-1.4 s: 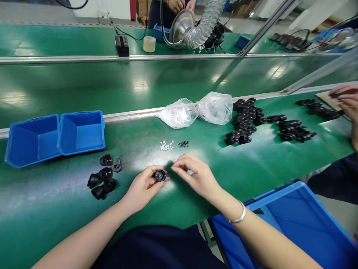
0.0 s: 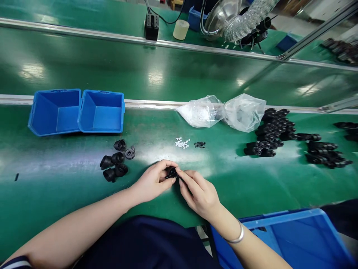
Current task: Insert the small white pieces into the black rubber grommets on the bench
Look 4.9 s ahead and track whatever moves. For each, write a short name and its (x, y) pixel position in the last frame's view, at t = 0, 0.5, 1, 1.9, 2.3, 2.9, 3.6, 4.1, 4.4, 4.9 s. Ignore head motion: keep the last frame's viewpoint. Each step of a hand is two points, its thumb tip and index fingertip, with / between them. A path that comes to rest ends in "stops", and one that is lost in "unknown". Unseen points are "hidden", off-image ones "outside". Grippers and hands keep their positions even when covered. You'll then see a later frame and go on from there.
black rubber grommet: (171, 173) (172, 172) (168, 177) (324, 141) stops
black rubber grommet: (130, 153) (130, 153) (130, 153) (155, 166) (166, 172) (166, 172) (165, 170) stops
left hand: (173, 180)/(177, 169) (178, 176)/(178, 170) (178, 177)/(176, 171) (134, 157)/(140, 147) (173, 179)/(168, 170) (172, 178)/(171, 169) (173, 167)/(174, 164) (173, 177)/(175, 163) (168, 175)/(173, 162) (166, 175)/(173, 160)
right hand: (183, 182)/(176, 168) (189, 180)/(183, 167) (180, 185)/(175, 171) (292, 169)/(313, 166) (221, 154)/(219, 155) (193, 138)/(191, 142) (195, 138)/(192, 141) (175, 171)/(171, 173) (173, 169)/(170, 172) (171, 169)/(168, 174)

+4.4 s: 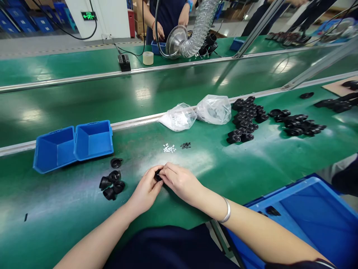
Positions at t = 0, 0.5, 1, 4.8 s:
right hand: (163, 174)/(162, 178) (161, 175)/(161, 180) (194, 149)/(193, 149) (165, 178)/(162, 166)

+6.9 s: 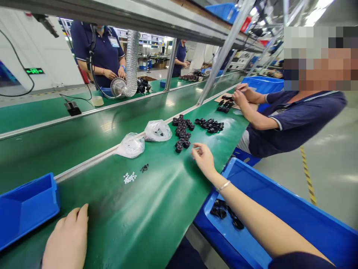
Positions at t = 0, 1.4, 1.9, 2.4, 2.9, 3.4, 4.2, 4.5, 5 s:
left hand: (88, 220)/(90, 206) (127, 218)/(129, 205) (126, 218)/(126, 203) (128, 225)/(128, 206) (125, 226)/(127, 204) (124, 226)/(127, 202) (130, 222)/(129, 205) stops
right hand: (191, 150)/(191, 146) (143, 187)/(143, 186) (141, 185)/(144, 187) (129, 215)/(128, 219) (129, 217)/(130, 220) (125, 216)/(128, 222) (147, 170)/(146, 171) (147, 172)/(148, 175) (127, 214)/(127, 217)

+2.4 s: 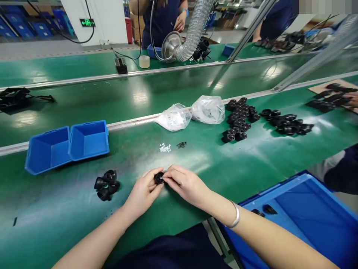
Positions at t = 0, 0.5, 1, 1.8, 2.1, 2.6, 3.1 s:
right hand: (167, 179)/(164, 181) (165, 180)/(163, 182) (162, 178)/(162, 183) (186, 147)/(184, 148) (187, 148)/(187, 151) (164, 177)/(162, 179) (168, 186)/(158, 177)

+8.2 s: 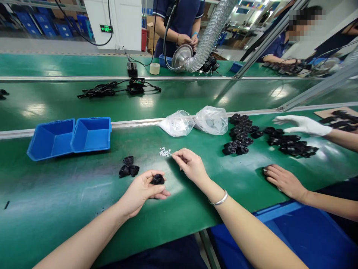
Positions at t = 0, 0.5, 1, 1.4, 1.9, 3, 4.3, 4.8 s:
black rubber grommet: (158, 180) (159, 178) (159, 179) (160, 178) (161, 179) (160, 178) (251, 146) (299, 138)
small white piece: (171, 155) (160, 178) hidden hidden hidden hidden hidden hidden
right hand: (175, 155)/(174, 159) (165, 179)/(163, 182) (164, 179)/(162, 183) (166, 175)/(165, 180) (185, 154)/(184, 157) (166, 187)/(158, 179) (244, 151)/(248, 143) (290, 142)/(300, 134)

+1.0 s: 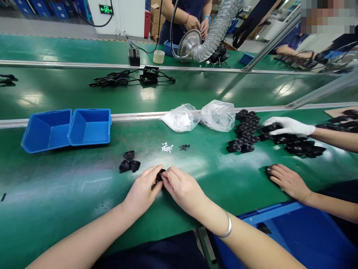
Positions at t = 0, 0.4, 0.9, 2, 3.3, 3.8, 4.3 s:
black rubber grommet: (161, 176) (162, 175) (162, 175) (161, 174) (259, 144) (312, 137) hidden
right hand: (166, 176)/(163, 180) (169, 172)/(166, 176) (188, 150)/(187, 153) (168, 184)/(160, 175) (252, 149)/(257, 141) (301, 141)/(313, 133) (187, 154)/(185, 152)

